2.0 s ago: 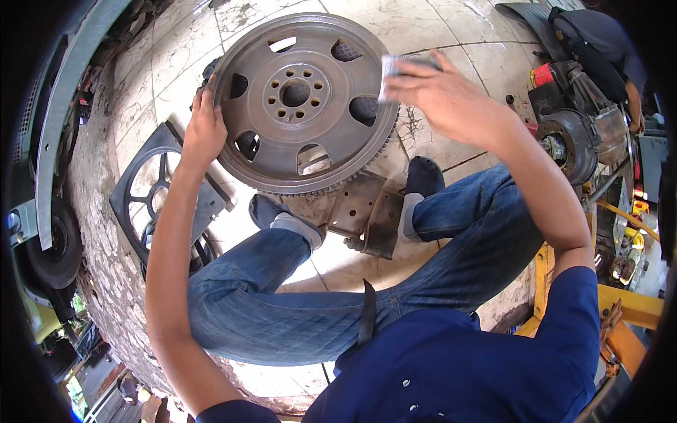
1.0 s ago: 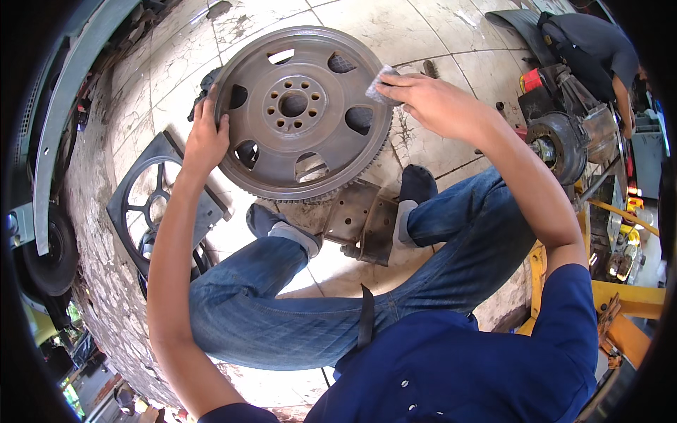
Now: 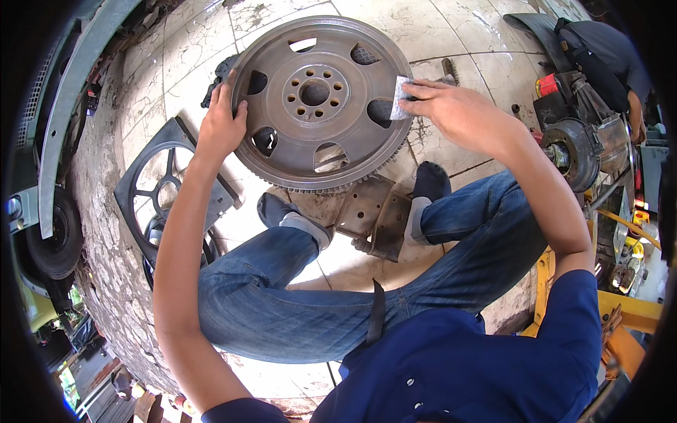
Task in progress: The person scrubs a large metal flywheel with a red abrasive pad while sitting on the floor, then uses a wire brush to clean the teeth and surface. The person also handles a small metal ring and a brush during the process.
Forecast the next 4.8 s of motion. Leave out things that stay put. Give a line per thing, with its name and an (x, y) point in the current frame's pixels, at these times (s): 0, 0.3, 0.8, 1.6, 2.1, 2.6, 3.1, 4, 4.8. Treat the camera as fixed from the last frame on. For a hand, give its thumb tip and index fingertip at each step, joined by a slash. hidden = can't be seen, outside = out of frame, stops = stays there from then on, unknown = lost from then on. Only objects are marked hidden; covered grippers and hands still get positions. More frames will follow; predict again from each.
small grey-white abrasive pad: (402, 97) (401, 92) (397, 104) (351, 121) (336, 89) (341, 95) (324, 69) (316, 68) (297, 94)
right hand: (434, 110)/(406, 102) (439, 105)/(407, 91) (431, 114)/(402, 105) (381, 137)/(351, 125) (362, 108)/(338, 94) (369, 116)/(343, 100) (352, 87)/(327, 70) (340, 84)/(315, 69) (323, 104)/(298, 97)

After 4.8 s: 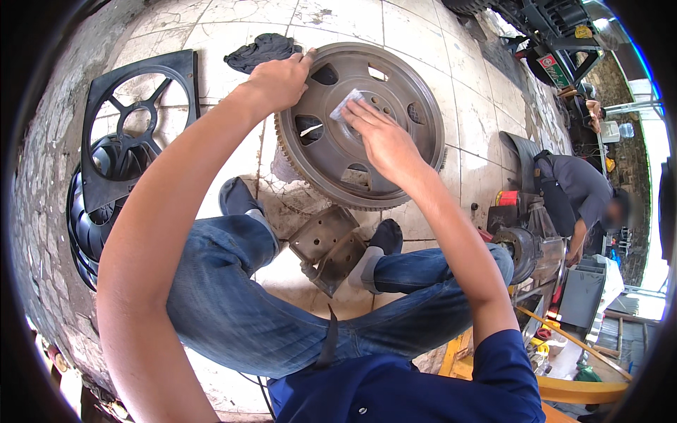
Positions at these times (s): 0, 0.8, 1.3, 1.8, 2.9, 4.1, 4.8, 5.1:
small grey-white abrasive pad: (348, 107) (350, 109) (360, 97) (351, 98) (360, 94) (364, 90) (358, 97) (332, 105)
right hand: (364, 129)/(346, 110) (372, 129)/(354, 115) (375, 119)/(359, 100) (370, 123)/(354, 100) (378, 121)/(364, 96) (375, 111)/(366, 92) (373, 120)/(361, 99) (347, 130)/(339, 108)

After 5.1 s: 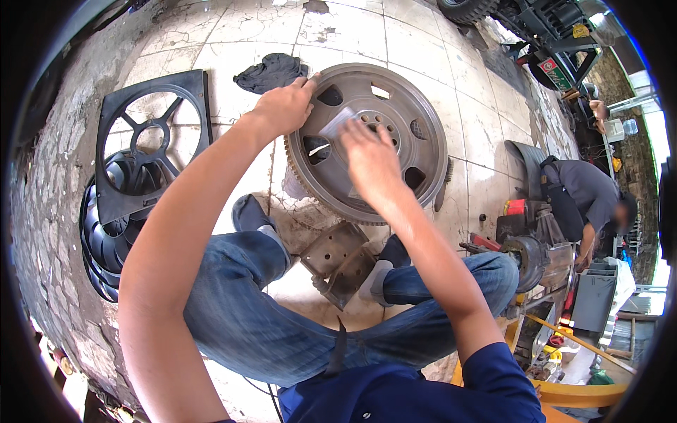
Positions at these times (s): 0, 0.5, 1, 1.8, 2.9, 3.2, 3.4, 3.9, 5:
small grey-white abrasive pad: (338, 125) (367, 107) (339, 121) (342, 113) (344, 112) (345, 110) (341, 114) (334, 118) (375, 139)
left hand: (306, 106)/(314, 74) (305, 104)/(312, 73) (307, 103)/(313, 72) (302, 102)/(310, 69) (301, 101)/(311, 68) (301, 102)/(310, 69) (296, 104)/(304, 70) (297, 104)/(306, 73) (303, 92)/(286, 68)
right hand: (353, 149)/(344, 127) (381, 130)/(369, 112) (358, 146)/(347, 123) (357, 137)/(346, 117) (345, 131)/(342, 114) (347, 131)/(342, 114) (343, 137)/(339, 118) (340, 142)/(337, 122) (385, 162)/(372, 141)

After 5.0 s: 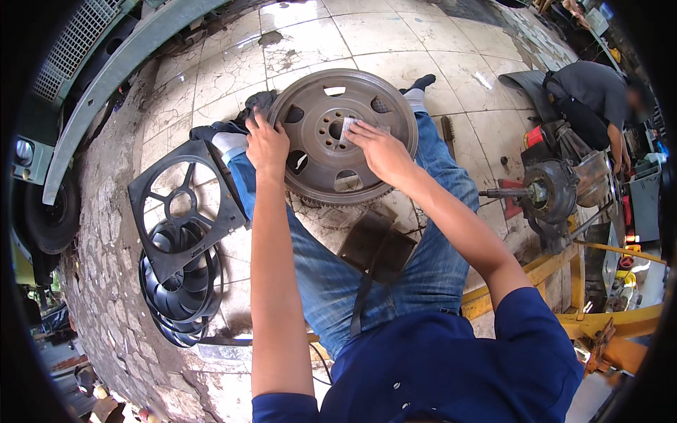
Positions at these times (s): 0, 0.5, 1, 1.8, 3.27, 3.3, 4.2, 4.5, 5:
small grey-white abrasive pad: (349, 131) (348, 135) (351, 132) (348, 129) (344, 140) (343, 141) (346, 134) (344, 123) (346, 116)
left hand: (277, 120)/(255, 107) (279, 120)/(263, 120) stops
right hand: (367, 146)/(348, 134) (367, 152)/(347, 139) (367, 151)/(350, 136) (365, 149)/(347, 133) (358, 163)/(345, 143) (358, 164)/(344, 143) (356, 154)/(345, 137) (358, 142)/(344, 124) (356, 133)/(347, 119)

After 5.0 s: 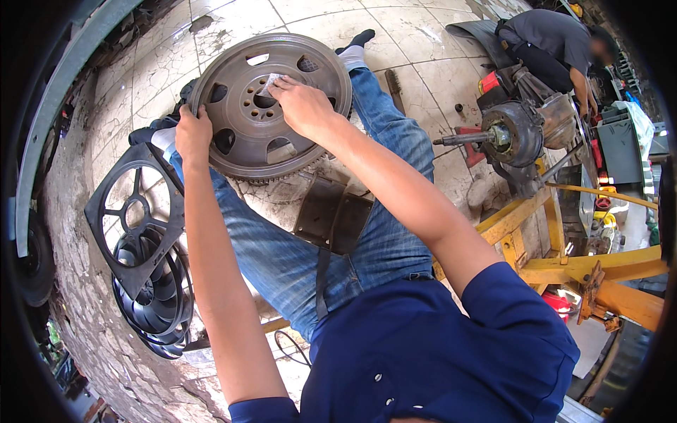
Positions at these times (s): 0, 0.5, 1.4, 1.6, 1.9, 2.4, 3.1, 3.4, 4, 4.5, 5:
small grey-white abrasive pad: (272, 85) (270, 85) (272, 94) (271, 91) (273, 95) (274, 98) (278, 91) (283, 94) (281, 99) (274, 110) (274, 114)
right hand: (285, 100)/(274, 88) (283, 101)/(273, 87) (279, 113)/(275, 98) (278, 109)/(275, 92) (282, 113)/(276, 95) (285, 117)/(275, 99) (295, 108)/(278, 95) (304, 113)/(286, 97) (304, 116)/(281, 101) (299, 122)/(281, 110) (296, 124)/(276, 117)

